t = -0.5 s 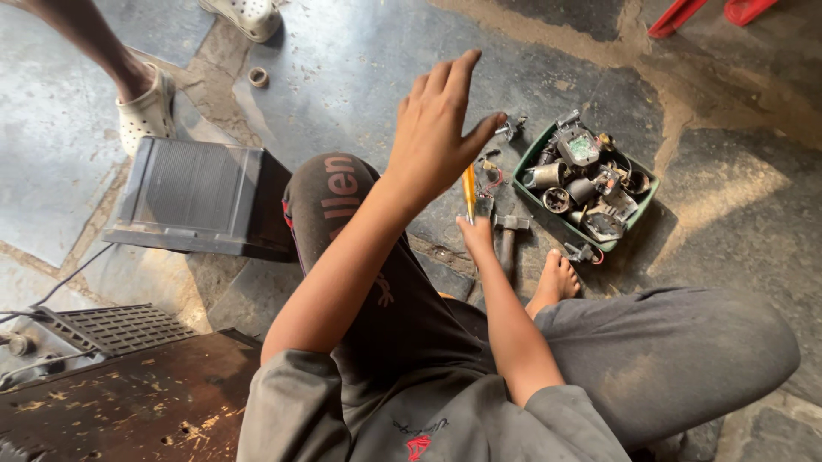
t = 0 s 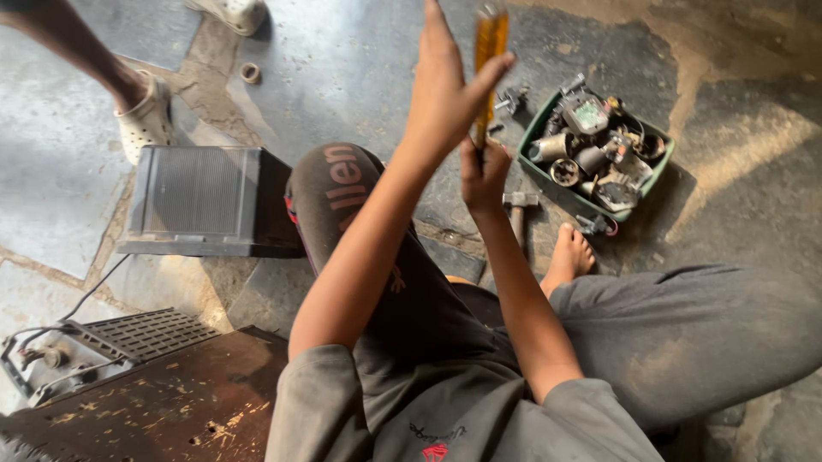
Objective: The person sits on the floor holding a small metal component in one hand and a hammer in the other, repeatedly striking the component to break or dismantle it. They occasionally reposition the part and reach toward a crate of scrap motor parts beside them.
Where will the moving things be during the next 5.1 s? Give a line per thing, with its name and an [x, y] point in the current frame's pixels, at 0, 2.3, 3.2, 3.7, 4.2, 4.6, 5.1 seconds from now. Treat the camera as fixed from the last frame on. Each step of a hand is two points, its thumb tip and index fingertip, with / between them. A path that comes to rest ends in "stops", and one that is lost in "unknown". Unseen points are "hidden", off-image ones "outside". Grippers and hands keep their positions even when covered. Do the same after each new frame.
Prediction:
yellow-handled screwdriver: [487, 83] hidden [507, 132] [490, 129] [493, 129] [502, 131] [495, 140]
hammer with dark handle: [518, 218] [541, 265] [522, 253] [523, 213] [529, 208] [563, 177] [558, 198]
right hand: [464, 139]/[470, 158] [542, 238]/[542, 242] [516, 231]/[518, 237] [516, 234]/[509, 220] [515, 238]/[512, 229] [532, 204]/[546, 199] [526, 214]/[546, 213]

